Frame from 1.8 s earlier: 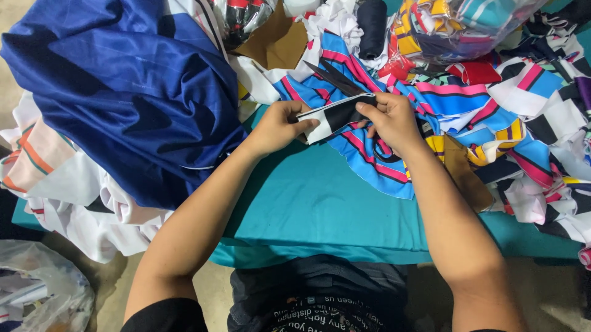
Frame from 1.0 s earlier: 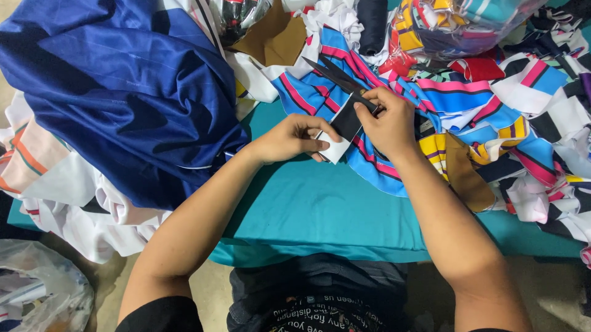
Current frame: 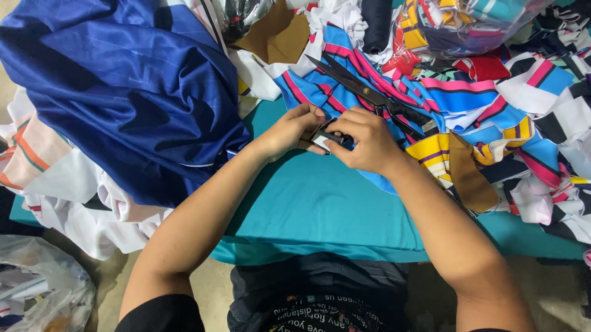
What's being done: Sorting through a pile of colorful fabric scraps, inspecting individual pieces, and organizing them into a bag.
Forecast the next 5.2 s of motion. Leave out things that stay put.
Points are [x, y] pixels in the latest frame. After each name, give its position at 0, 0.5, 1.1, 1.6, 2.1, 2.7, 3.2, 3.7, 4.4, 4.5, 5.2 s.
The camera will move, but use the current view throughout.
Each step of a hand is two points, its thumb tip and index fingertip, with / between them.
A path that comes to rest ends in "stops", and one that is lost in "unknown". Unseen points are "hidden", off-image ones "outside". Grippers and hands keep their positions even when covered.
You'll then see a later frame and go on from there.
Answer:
short black and white fabric strip: [329, 139] [332, 132] stops
left hand: [325, 121]/[328, 118] [320, 137]/[326, 133] [318, 135]/[326, 122] [323, 135]/[328, 124] [323, 137]/[325, 127] [323, 136]/[324, 128] [322, 136]/[323, 128] [324, 132]/[325, 129] stops
right hand: [326, 136]/[325, 133] [334, 139]/[327, 117] [334, 131]/[333, 129] [333, 131]/[333, 130] [331, 133]/[331, 132] [331, 133]/[330, 133] [331, 132]/[330, 133] stops

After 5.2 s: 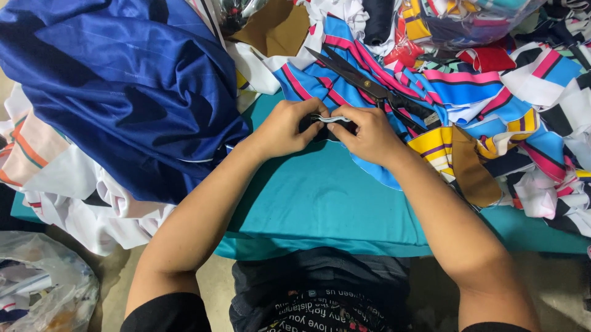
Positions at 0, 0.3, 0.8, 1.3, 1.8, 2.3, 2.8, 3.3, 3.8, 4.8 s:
short black and white fabric strip: [331, 123] [331, 123] [340, 130] [332, 126] [331, 125] [331, 124] [332, 116] [333, 124] [373, 85] [388, 78]
left hand: [323, 124]/[326, 119] [321, 126]/[326, 119] [331, 135]/[333, 125] [326, 124]/[326, 118] [325, 122]/[332, 115] [323, 117]/[329, 111] [327, 122]/[330, 107] [326, 118]/[338, 114] [363, 81]/[374, 77] [383, 77]/[388, 61]
right hand: [333, 125]/[328, 123] [334, 120]/[331, 119] [335, 122]/[332, 114] [331, 119]/[334, 111] [335, 123]/[330, 112] [338, 118]/[327, 112] [337, 121]/[337, 108] [335, 129]/[340, 121] [375, 87]/[378, 79] [386, 87]/[388, 79]

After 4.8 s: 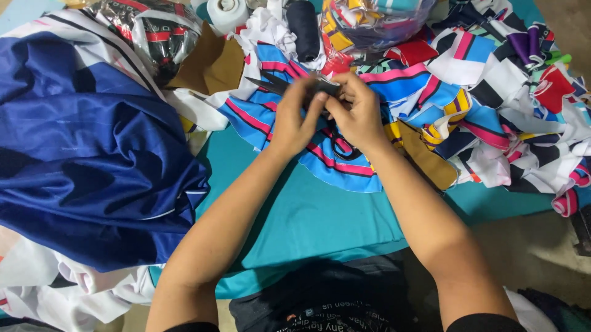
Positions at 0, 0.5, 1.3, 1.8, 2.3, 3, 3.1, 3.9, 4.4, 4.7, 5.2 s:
short black and white fabric strip: [324, 89] [319, 105] hidden hidden hidden hidden hidden hidden hidden hidden hidden
long black fabric strip with white back: hidden hidden hidden hidden hidden hidden hidden [468, 119] [472, 108] [445, 107] [328, 156]
left hand: [317, 90]/[318, 74] [320, 95]/[315, 79] [327, 104]/[324, 110] [329, 108]/[329, 110] [411, 104]/[409, 102] [482, 99]/[484, 92] [482, 99]/[480, 92] [464, 122]/[457, 124] [465, 117]/[454, 113] [438, 105]/[458, 80] [257, 121]/[265, 126]

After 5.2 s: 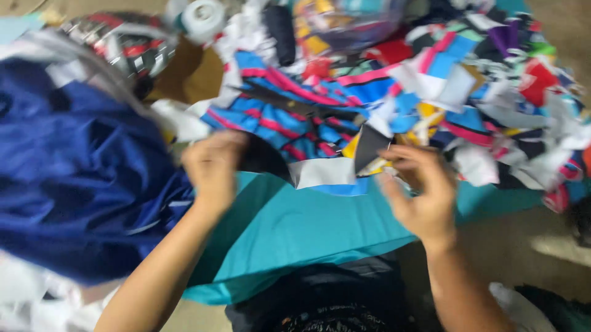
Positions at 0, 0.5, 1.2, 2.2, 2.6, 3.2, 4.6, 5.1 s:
long black fabric strip with white back: [309, 170] [243, 153] [257, 138] [254, 125] [267, 127] [269, 135] [241, 137] [261, 147]
left hand: [236, 137]/[244, 142] [207, 106]/[212, 135] [229, 130]/[226, 122] [273, 169]/[270, 181] [273, 169]/[276, 145] [251, 141]/[268, 144] [221, 127]/[196, 105] [230, 136]/[214, 128]
right hand: [379, 168]/[389, 152] [251, 183]/[248, 175] [262, 136]/[258, 133] [249, 119]/[230, 85] [257, 117]/[245, 96] [262, 126]/[250, 103] [243, 161]/[243, 155] [270, 138]/[266, 137]

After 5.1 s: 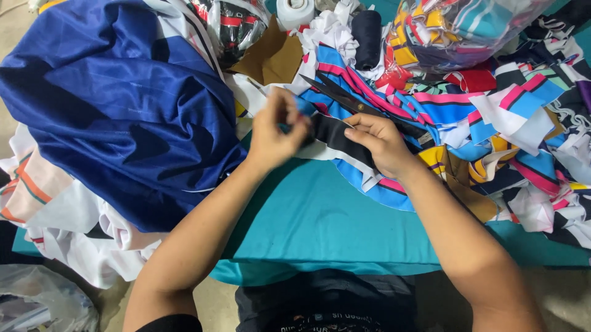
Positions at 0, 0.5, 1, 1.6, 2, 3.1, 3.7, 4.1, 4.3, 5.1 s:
long black fabric strip with white back: [332, 136] [325, 135] [331, 144] [331, 143] [330, 145] [331, 149] [333, 139] stops
left hand: [305, 120]/[295, 107] [293, 124]/[316, 95] [325, 134]/[331, 127] [336, 145]/[338, 127] [329, 143]/[333, 132] [323, 132]/[331, 133] [318, 140]/[335, 122] [321, 139]/[329, 141] [329, 131]/[330, 139] [332, 136]/[328, 141]
right hand: [343, 130]/[339, 128] [335, 151]/[331, 126] [337, 145]/[337, 136] [339, 142]/[336, 136] [346, 140]/[337, 135] [344, 128]/[348, 123] [354, 122]/[356, 106] [356, 121]/[351, 113] [345, 126]/[343, 121] [351, 126]/[356, 117]

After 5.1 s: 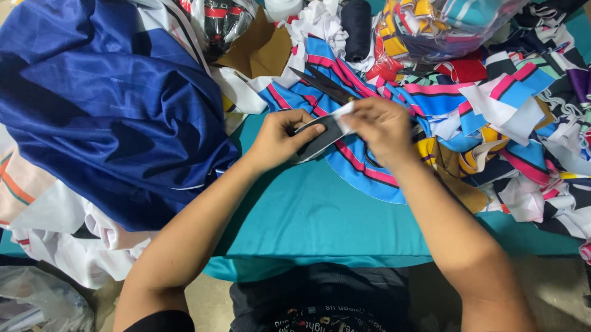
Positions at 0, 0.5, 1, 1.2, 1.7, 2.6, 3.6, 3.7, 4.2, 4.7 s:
long black fabric strip with white back: [321, 135] [342, 159] [343, 199] [344, 201] [346, 196] [343, 193] [355, 197] [352, 196] [332, 203] [330, 200]
left hand: [321, 128]/[318, 133] [272, 175]/[267, 179] [280, 198]/[272, 197] [284, 204]/[281, 194] [278, 198]/[272, 197] [277, 197]/[272, 196] [335, 211]/[339, 190] [354, 233]/[359, 198] [281, 216]/[287, 206] [267, 209]/[272, 195]
right hand: [341, 117]/[346, 108] [430, 132]/[435, 129] [413, 183]/[414, 180] [408, 190]/[412, 188] [414, 185]/[416, 182] [417, 184]/[418, 182] [413, 184]/[417, 178] [418, 183]/[422, 177] [392, 183]/[398, 175] [281, 204]/[280, 204]

